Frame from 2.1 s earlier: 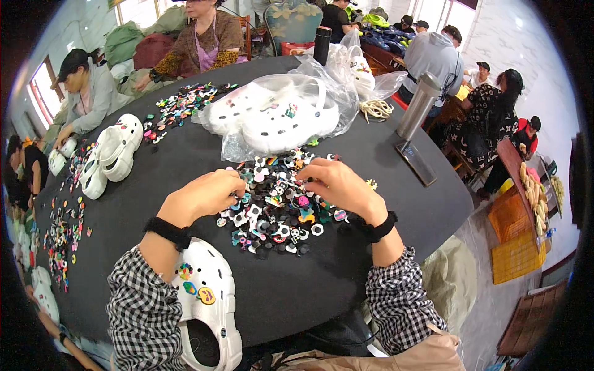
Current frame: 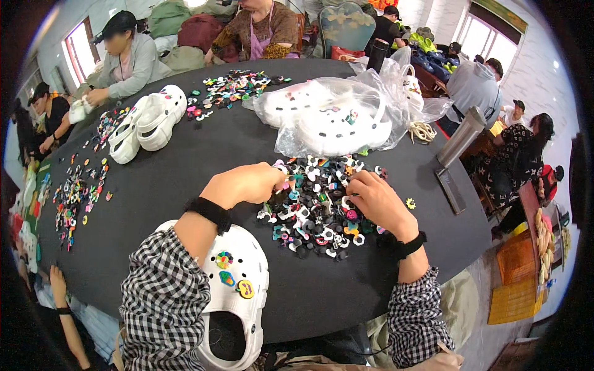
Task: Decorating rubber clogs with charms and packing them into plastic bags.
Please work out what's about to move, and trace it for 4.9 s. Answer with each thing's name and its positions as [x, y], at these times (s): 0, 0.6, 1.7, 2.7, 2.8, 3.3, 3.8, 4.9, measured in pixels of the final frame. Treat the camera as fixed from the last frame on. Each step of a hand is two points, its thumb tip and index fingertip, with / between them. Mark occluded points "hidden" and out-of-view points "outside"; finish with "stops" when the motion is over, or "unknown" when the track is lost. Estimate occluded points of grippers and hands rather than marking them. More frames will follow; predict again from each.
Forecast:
pair of white clogs with charms: [227, 283] [227, 283] [202, 289] [216, 284] stops
small shoe charm: hidden [348, 189] [318, 202] [169, 247] [167, 249] [166, 253] hidden [173, 253]
left hand: [263, 190]/[276, 184] [266, 208]/[276, 195] [159, 295]/[156, 270] [174, 270]/[160, 262] [174, 271]/[160, 262] [171, 273]/[161, 265] [172, 275]/[165, 260] [179, 275]/[171, 261]
right hand: [352, 198]/[353, 193] [354, 193]/[350, 184] [323, 206]/[319, 194] [176, 249]/[173, 241] [174, 251]/[172, 243] [177, 255]/[173, 252] [177, 252]/[178, 249] [193, 254]/[181, 257]

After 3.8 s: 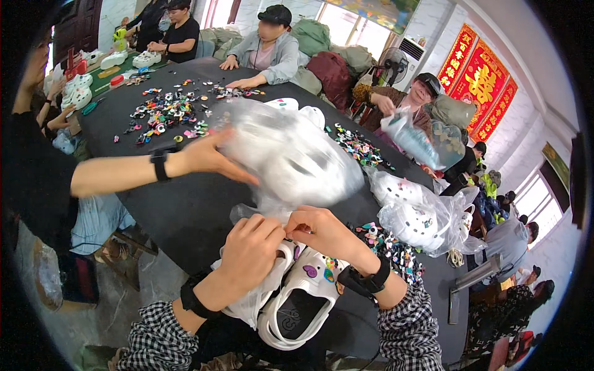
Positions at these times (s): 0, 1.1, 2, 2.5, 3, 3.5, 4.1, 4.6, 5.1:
left hand: [271, 247]/[280, 234] [275, 252]/[282, 238] [269, 249]/[279, 233] [270, 251]/[279, 233] [275, 251]/[282, 239] [273, 253]/[282, 241] [273, 254]/[281, 241] [270, 250]/[277, 239] [288, 305]/[276, 268]
right hand: [291, 235]/[291, 233] [303, 244]/[293, 240] [300, 242]/[289, 231] [301, 243]/[292, 236] [301, 243]/[293, 234] [305, 249]/[290, 240] [303, 249]/[291, 240] [346, 272]/[339, 252] [341, 278]/[337, 257]

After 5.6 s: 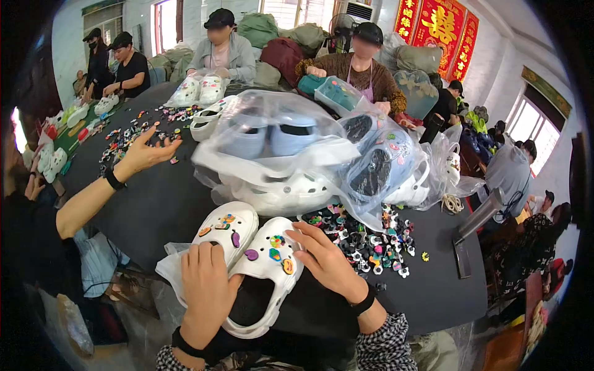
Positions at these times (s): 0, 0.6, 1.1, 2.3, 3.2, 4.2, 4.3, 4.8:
pair of white clogs with charms: [251, 258] [179, 244] [137, 209] stops
pair of light blue clogs with yellow star charms: [271, 135] [271, 135] [271, 135] [243, 134] [231, 274] [265, 300] [265, 299] [307, 297]
translucent plastic bag: [274, 139] [274, 139] [274, 139] [233, 140] [222, 285] [252, 295] [253, 294] [240, 290]
left hand: [235, 276]/[222, 257] [159, 248]/[153, 237] [132, 213]/[119, 193] [230, 259]/[229, 249] [157, 258]/[173, 247] [181, 256]/[191, 245] [188, 255]/[197, 246] [174, 241]/[180, 239]
right hand: [298, 254]/[291, 232] [299, 254]/[295, 233] [299, 257]/[294, 236] [259, 157]/[258, 133] [297, 318]/[287, 290] [328, 320]/[310, 304] [329, 323]/[312, 308] [374, 319]/[365, 306]

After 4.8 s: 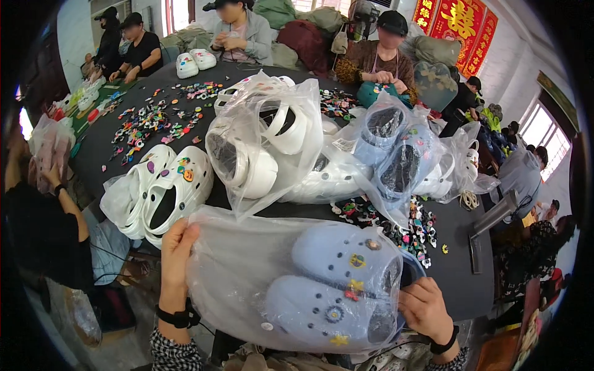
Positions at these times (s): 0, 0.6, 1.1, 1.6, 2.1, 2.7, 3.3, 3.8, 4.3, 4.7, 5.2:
pair of light blue clogs with yellow star charms: [342, 286] [412, 279] [301, 276] [293, 254] stops
translucent plastic bag: [288, 283] [208, 246] [105, 206] [308, 198] [349, 264] [276, 248] [290, 241] [326, 248] [215, 289] [122, 278] outside
left hand: [201, 228]/[208, 225] [100, 222]/[102, 216] [160, 235]/[148, 246] [342, 335]/[375, 321] [279, 336]/[292, 328] [236, 342]/[223, 317] [192, 320]/[207, 304] [266, 361]/[281, 318] [276, 343]/[241, 328] [130, 323]/[118, 318] outside/[278, 361]
right hand: [400, 308]/[394, 296] [445, 301]/[445, 290] [352, 294]/[353, 279] [385, 274]/[406, 234] [418, 291]/[414, 281] [301, 217]/[301, 212] [264, 345]/[244, 308] [359, 293]/[369, 264] outside/[248, 366] [329, 363]/[318, 342] outside/[271, 366]

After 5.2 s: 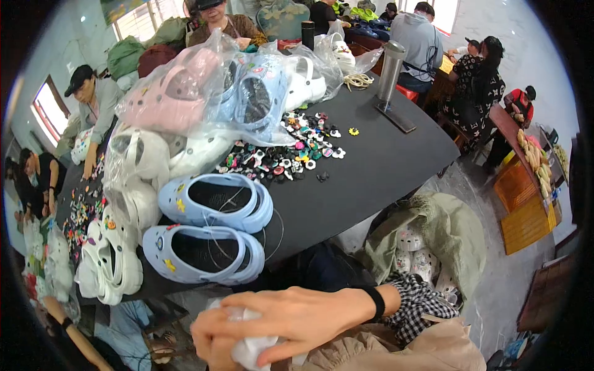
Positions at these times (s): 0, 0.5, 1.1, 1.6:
translucent plastic bag: [246, 336] [299, 237] [248, 189] [229, 216]
left hand: [255, 332]/[235, 317] [265, 287]/[215, 244] [273, 237]/[250, 216] [276, 234]/[264, 222]
right hand: [264, 356]/[213, 320] [331, 242]/[322, 206] [251, 168]/[239, 155] [252, 219]/[217, 203]

